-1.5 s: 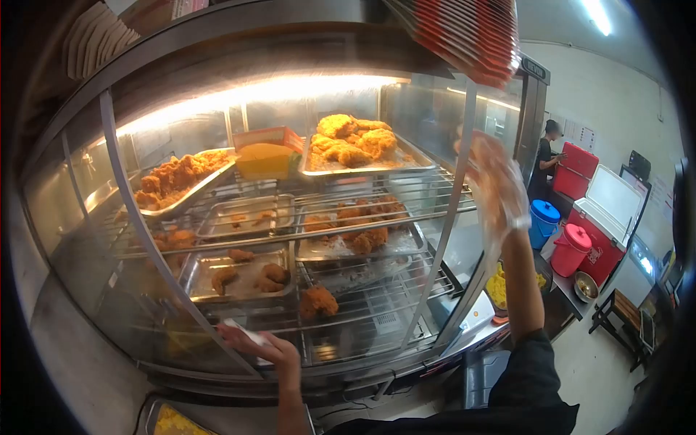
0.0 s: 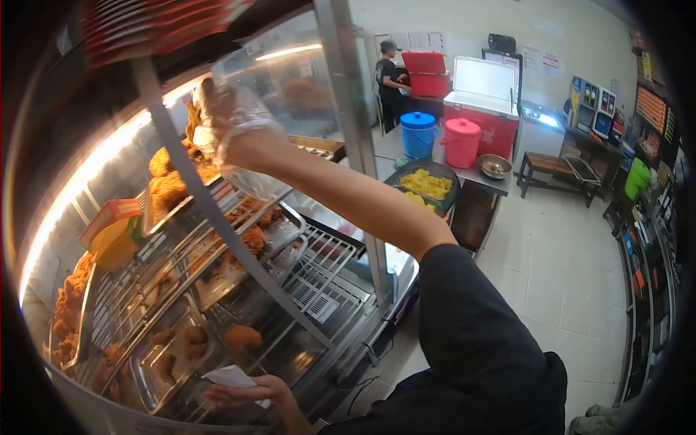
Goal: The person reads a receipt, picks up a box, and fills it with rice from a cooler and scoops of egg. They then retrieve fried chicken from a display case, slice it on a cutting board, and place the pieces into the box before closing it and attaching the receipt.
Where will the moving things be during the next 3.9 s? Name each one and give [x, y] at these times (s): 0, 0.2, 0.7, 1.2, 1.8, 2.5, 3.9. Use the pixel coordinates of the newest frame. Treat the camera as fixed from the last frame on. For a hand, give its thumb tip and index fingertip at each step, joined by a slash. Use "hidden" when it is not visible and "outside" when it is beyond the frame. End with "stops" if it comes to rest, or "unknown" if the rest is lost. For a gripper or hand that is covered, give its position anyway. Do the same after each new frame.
long white paper receipt: [232, 378] [238, 363] [314, 412] hidden hidden hidden hidden
breaded fried chicken cutlet: [197, 117] [342, 152] outside hidden hidden hidden hidden
left hand: [241, 374]/[212, 384] [256, 359]/[228, 367] [325, 420]/[307, 416] unknown
right hand: [205, 127]/[210, 103] [337, 154]/[338, 124] [336, 417]/[321, 398] unknown

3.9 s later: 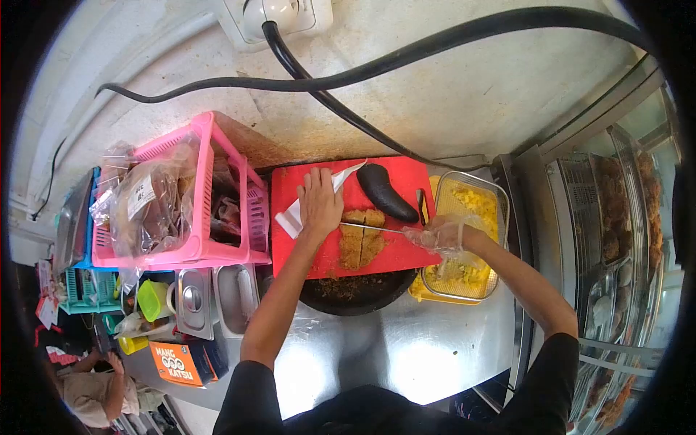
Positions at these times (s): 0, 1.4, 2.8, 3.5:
long white paper receipt: [318, 196] [324, 208] outside hidden
white-handled kitchen knife: [383, 229] [369, 258] [357, 244] [357, 244]
left hand: [339, 183]/[329, 174] [339, 204]/[333, 190] unknown
right hand: [410, 236]/[427, 247] [398, 280]/[390, 263] outside unknown

